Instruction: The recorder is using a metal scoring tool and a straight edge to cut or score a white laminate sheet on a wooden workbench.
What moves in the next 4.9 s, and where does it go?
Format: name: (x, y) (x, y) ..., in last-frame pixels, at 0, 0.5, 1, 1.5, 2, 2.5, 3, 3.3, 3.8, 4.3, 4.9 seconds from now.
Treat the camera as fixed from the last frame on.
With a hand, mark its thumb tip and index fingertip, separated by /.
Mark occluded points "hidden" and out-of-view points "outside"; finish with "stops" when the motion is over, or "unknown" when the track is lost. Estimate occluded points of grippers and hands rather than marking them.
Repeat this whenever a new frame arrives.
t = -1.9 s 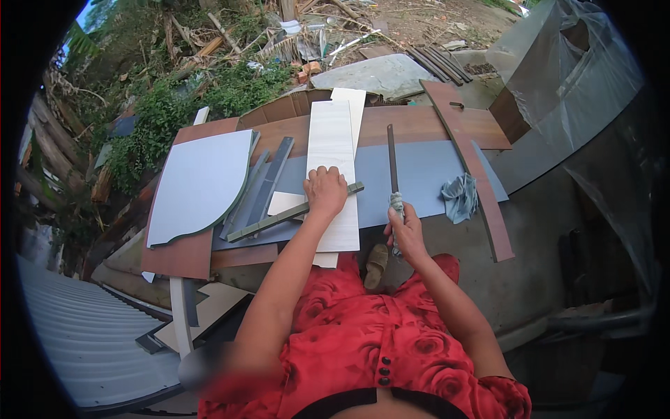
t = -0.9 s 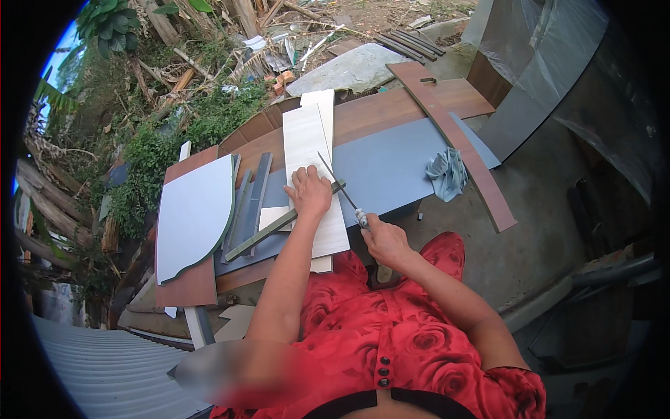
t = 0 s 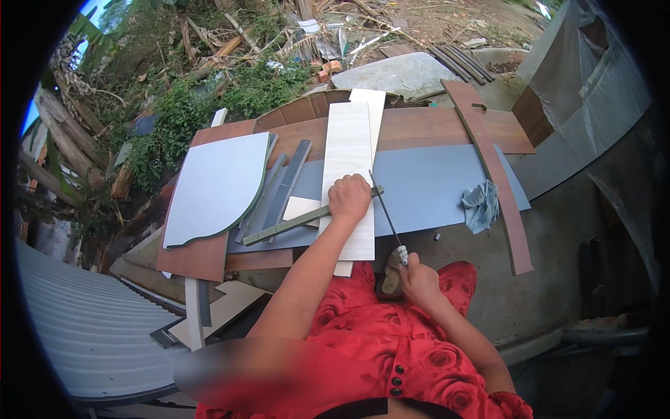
metal blade tool with cloth-wrapped handle: (397, 237) (406, 233) (409, 229) (394, 197) (400, 202) (413, 242) (401, 216) (408, 229) (413, 237) (414, 240) (393, 193)
left hand: (362, 180)/(357, 186) (372, 186)/(365, 187) (376, 186)/(370, 186) (374, 185)/(369, 185) stops
right hand: (399, 267)/(411, 264) (411, 262)/(420, 260) (412, 259)/(421, 256) (398, 220)/(406, 221) (405, 229)/(413, 230) (418, 270)/(424, 268) (406, 245)/(414, 244) (413, 258)/(422, 255) (413, 266)/(422, 263) (417, 267)/(424, 266) (397, 212)/(406, 214)

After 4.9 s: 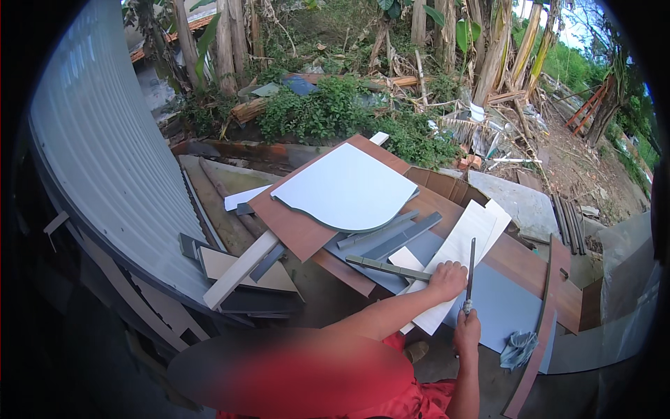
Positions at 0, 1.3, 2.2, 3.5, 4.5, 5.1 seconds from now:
metal blade tool with cloth-wrapped handle: (469, 295) (468, 296) (463, 313) (465, 298) (461, 323) (460, 333)
right hand: (461, 311)/(465, 317) (460, 314)/(463, 320) (453, 333)/(457, 339) (456, 319)/(461, 324) (451, 344)/(457, 348) (447, 353)/(454, 357)

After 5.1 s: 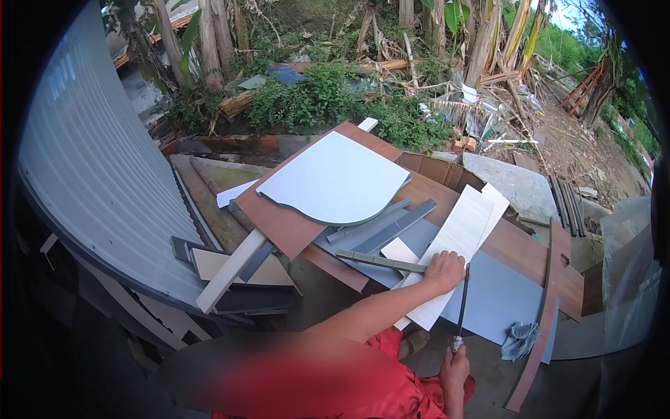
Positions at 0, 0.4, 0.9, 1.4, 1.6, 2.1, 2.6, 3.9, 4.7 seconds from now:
metal blade tool with cloth-wrapped handle: (460, 327) (463, 298) (467, 287) (459, 327) (460, 286) (458, 313) (450, 337) (496, 302) (496, 302)
long gray-green strip: (399, 265) (401, 266) (401, 264) (401, 267) (396, 264) (398, 262) (398, 260) (424, 270) (424, 270)
left hand: (459, 268)/(455, 266) (459, 268)/(454, 267) (459, 266)/(455, 265) (460, 270)/(455, 268) (451, 265)/(445, 263) (451, 264)/(443, 263) (451, 262)/(443, 260) (426, 272)/(439, 251) (450, 265)/(463, 245)
right hand: (447, 348)/(454, 352) (453, 317)/(459, 322) (459, 305)/(465, 310) (445, 349)/(453, 352) (448, 305)/(455, 310) (442, 330)/(447, 332) (432, 357)/(435, 362) (269, 399)/(255, 368) outside/(267, 402)

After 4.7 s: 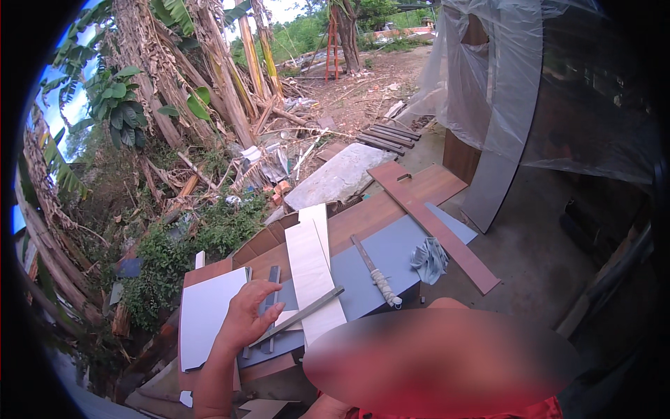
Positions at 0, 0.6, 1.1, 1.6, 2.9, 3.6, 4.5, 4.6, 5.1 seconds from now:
left hand: (281, 307)/(278, 288) (290, 311)/(287, 293) (315, 304)/(315, 286) (299, 309)/(296, 295) (441, 340)/(457, 298) (429, 314)/(428, 313) (431, 332)/(433, 323) (432, 332)/(435, 321) (332, 288)/(324, 276)
right hand: outside outside outside (284, 406)/(296, 414) (400, 254)/(413, 246) stops

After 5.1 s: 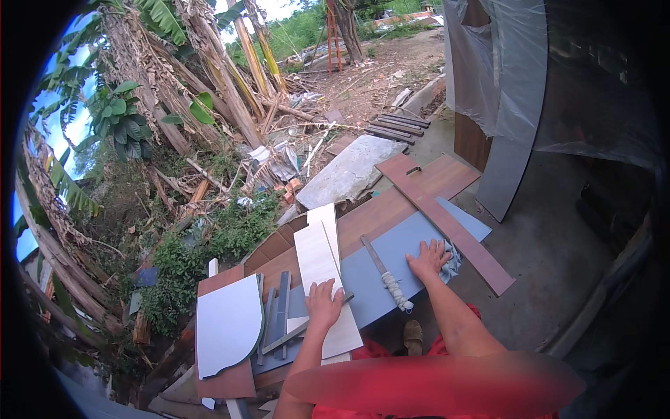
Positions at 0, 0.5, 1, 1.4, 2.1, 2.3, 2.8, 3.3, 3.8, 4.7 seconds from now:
metal blade tool with cloth-wrapped handle: (385, 272) (385, 272) (385, 272) (385, 272) (385, 272) (385, 272) (387, 271) (378, 262) (364, 296) (384, 318)
left hand: (342, 292)/(334, 280) (341, 292)/(333, 282) (339, 290)/(329, 282) (340, 288)/(332, 292) (336, 283)/(329, 284) (337, 280)/(330, 281) (339, 283)/(330, 283) (340, 281)/(331, 279) (336, 284)/(328, 281) (336, 285)/(327, 281)

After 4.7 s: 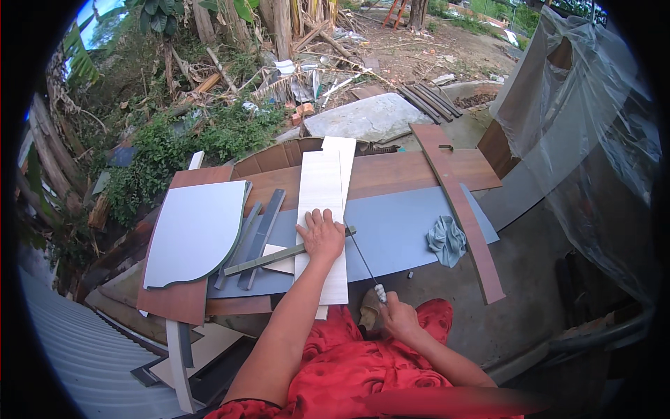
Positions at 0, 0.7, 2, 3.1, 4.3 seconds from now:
metal blade tool with cloth-wrapped handle: (373, 279) (372, 277) (382, 279) (361, 238) (362, 241)
left hand: (335, 224)/(325, 216) (339, 222)/(333, 227) stops
right hand: (380, 304)/(389, 302) (377, 304)/(387, 301) (388, 307)/(398, 305) (365, 260)/(374, 261) (368, 262)/(377, 262)

